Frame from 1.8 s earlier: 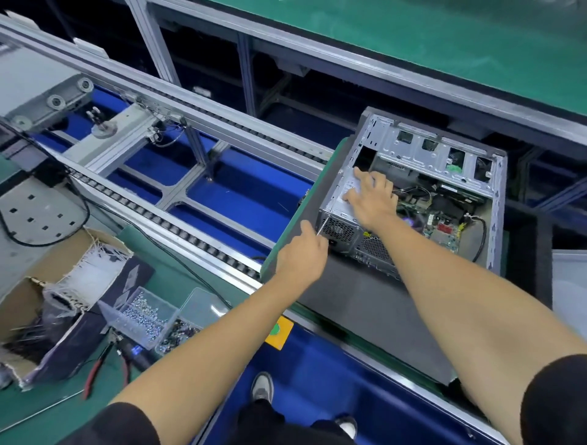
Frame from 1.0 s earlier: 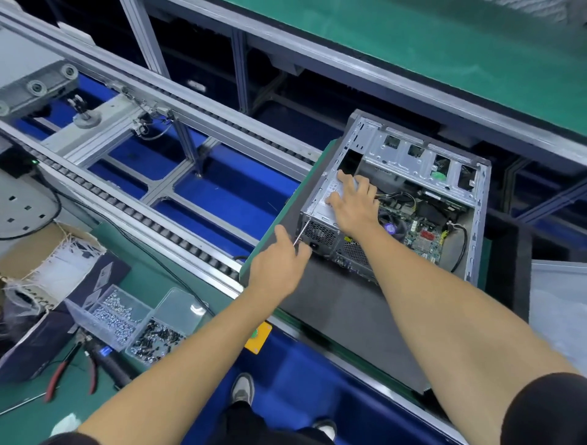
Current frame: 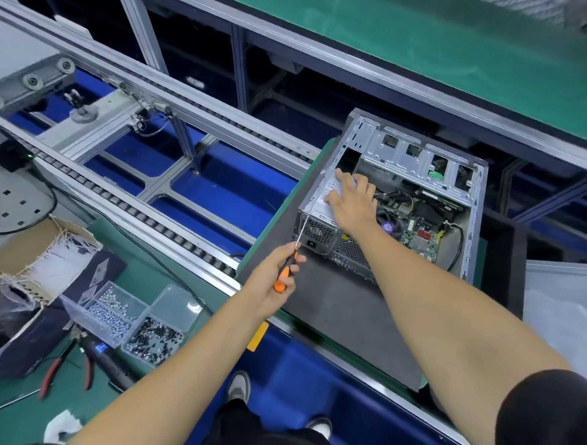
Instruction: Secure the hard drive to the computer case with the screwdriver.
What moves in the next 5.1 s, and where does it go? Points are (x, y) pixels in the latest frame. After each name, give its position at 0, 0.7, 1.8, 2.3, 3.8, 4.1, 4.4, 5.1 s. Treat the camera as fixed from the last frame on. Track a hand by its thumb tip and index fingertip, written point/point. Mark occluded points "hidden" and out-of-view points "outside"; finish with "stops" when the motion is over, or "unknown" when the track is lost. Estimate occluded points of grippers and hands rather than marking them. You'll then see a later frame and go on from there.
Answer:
orange and black screwdriver: (290, 262) (304, 250) (486, 321) (409, 325) (309, 301) (313, 303) (311, 306) (306, 313)
open desktop computer case: (398, 201) (398, 201) (398, 201) (398, 201) (398, 201) (398, 201) (398, 201) (388, 211)
left hand: (295, 246)/(298, 248) (301, 254)/(301, 257) (432, 321)/(428, 316) (390, 294)/(391, 293) (315, 265)/(319, 271) (304, 240)/(312, 259) (342, 240)/(360, 209) (342, 241)/(331, 223)
right hand: (330, 195)/(338, 174) (340, 194)/(344, 181) (487, 340)/(475, 350) (415, 337)/(411, 353) (302, 316)/(302, 322) (308, 317)/(305, 323) (305, 320)/(302, 326) (301, 326)/(298, 335)

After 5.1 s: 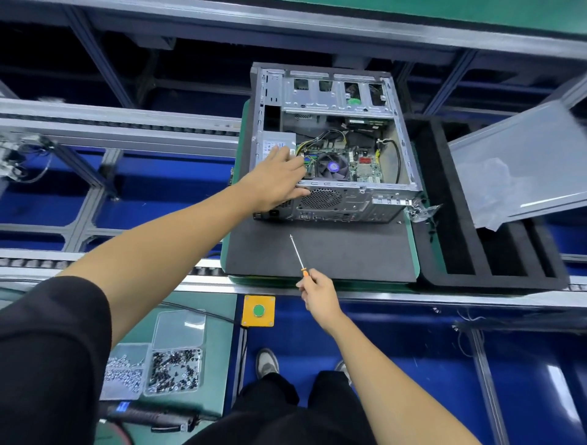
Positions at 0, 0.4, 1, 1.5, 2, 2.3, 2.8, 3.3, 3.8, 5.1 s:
orange and black screwdriver: (304, 269) (294, 277) (287, 287) (283, 294) (283, 287) (284, 288) (280, 288) (278, 285) stops
open desktop computer case: (332, 147) (325, 162) (318, 175) stops
left hand: (307, 190)/(289, 179) (294, 208)/(276, 198) (288, 225)/(269, 212) (261, 278)/(254, 285) (280, 274)/(280, 275) (281, 274)/(278, 279) (277, 273)/(274, 280) (277, 271)/(274, 276) (274, 269)/(266, 270) (276, 285)/(270, 282)
right hand: (305, 282)/(306, 290) (297, 289)/(297, 297) (290, 297)/(289, 310) (284, 305)/(280, 316) (283, 291)/(274, 301) (283, 295)/(271, 300) (279, 295)/(268, 293) (278, 293)/(266, 287) (274, 294)/(276, 304) (280, 290)/(280, 306)

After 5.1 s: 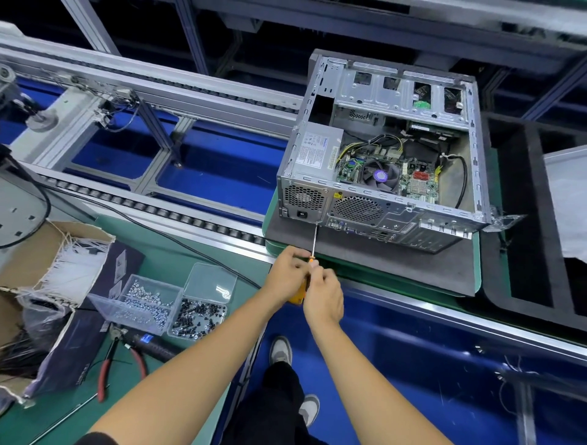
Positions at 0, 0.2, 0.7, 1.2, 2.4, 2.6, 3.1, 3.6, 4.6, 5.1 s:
orange and black screwdriver: (313, 258) (309, 271) (308, 263) (306, 265) (308, 258) (309, 255) stops
left hand: (314, 260)/(309, 256) (317, 262)/(313, 260) (307, 256)/(310, 259) (302, 254)/(305, 257) (306, 257)/(309, 263) (314, 258)/(311, 263) (312, 254)/(316, 261) (310, 258)/(311, 258) (316, 253)/(305, 255) (310, 256)/(309, 258)
right hand: (318, 265)/(314, 282) (328, 242)/(349, 228) (339, 188)/(337, 177) (338, 188)/(339, 177) (322, 140)/(318, 153) stops

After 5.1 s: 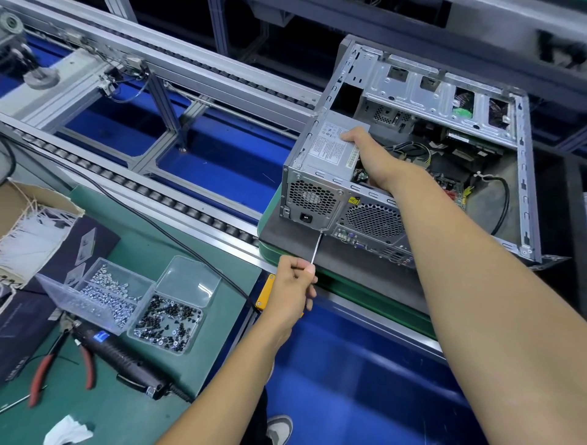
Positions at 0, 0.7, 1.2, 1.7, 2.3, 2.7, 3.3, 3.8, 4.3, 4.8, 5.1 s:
orange and black screwdriver: (312, 263) (311, 272) (309, 271) (309, 270) (300, 278) (260, 252) (267, 243) (267, 242) (271, 238) (274, 248) (271, 258)
left hand: (309, 267)/(308, 269) (309, 264)/(309, 274) (322, 271)/(304, 266) (320, 270)/(309, 256) (309, 272)/(309, 258) (265, 249)/(271, 235) (268, 241)/(275, 230) (267, 238)/(274, 227) (268, 236)/(276, 229) (274, 234)/(284, 239) (278, 232)/(282, 236)

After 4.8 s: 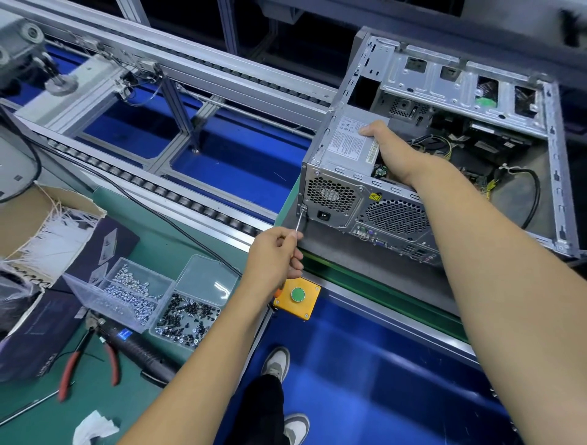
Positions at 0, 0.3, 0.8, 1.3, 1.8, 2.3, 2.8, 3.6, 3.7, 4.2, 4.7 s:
orange and black screwdriver: (292, 246) (290, 256) (292, 256) (288, 255) (286, 252) (286, 254) (279, 261) (283, 260) (284, 259) (280, 261) (292, 241)
left hand: (291, 232)/(302, 237) (296, 230)/(300, 234) (302, 232)/(300, 236) (307, 236)/(296, 234) (307, 235)/(295, 232) (276, 261)/(293, 288) (290, 285)/(271, 272) (282, 265)/(286, 277) (272, 260)/(292, 279) (289, 273)/(282, 256) (283, 264)/(288, 275)
right hand: (362, 129)/(349, 143) (361, 128)/(353, 142) (360, 126)/(357, 141) (375, 129)/(378, 120) (271, 264)/(283, 271) (280, 272)/(278, 269) (276, 253)/(264, 257) (282, 245)/(278, 245) (284, 243)/(280, 245) (285, 240)/(277, 246) (284, 242)/(274, 244)

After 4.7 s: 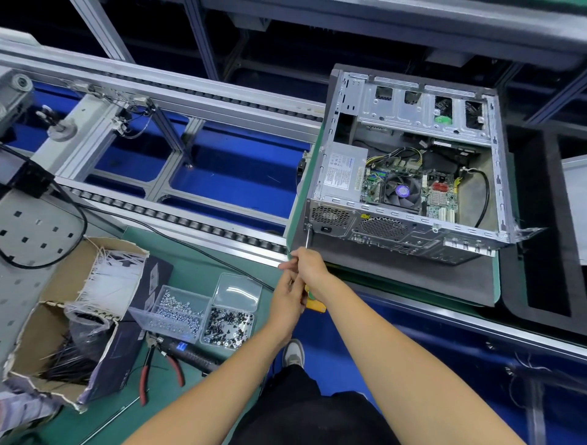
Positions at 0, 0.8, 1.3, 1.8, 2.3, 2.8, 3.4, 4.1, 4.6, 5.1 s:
orange and black screwdriver: (304, 254) (296, 259) (301, 261) (306, 264) (302, 265) (300, 267) (298, 261) stops
left hand: (300, 274)/(305, 282) (294, 269)/(293, 266) (297, 269)/(302, 268) (299, 268)/(310, 280) (297, 269)/(309, 283) (292, 268)/(307, 276) (297, 265)/(298, 271) (298, 262)/(315, 269) (307, 262)/(306, 279) (303, 258)/(295, 272)
right hand: (297, 255)/(290, 258) (296, 252)/(288, 259) (298, 255)/(293, 260) (304, 252)/(301, 259) (301, 255)/(301, 257) (298, 251)/(300, 257) (346, 150)/(352, 137) (358, 136)/(352, 159) stops

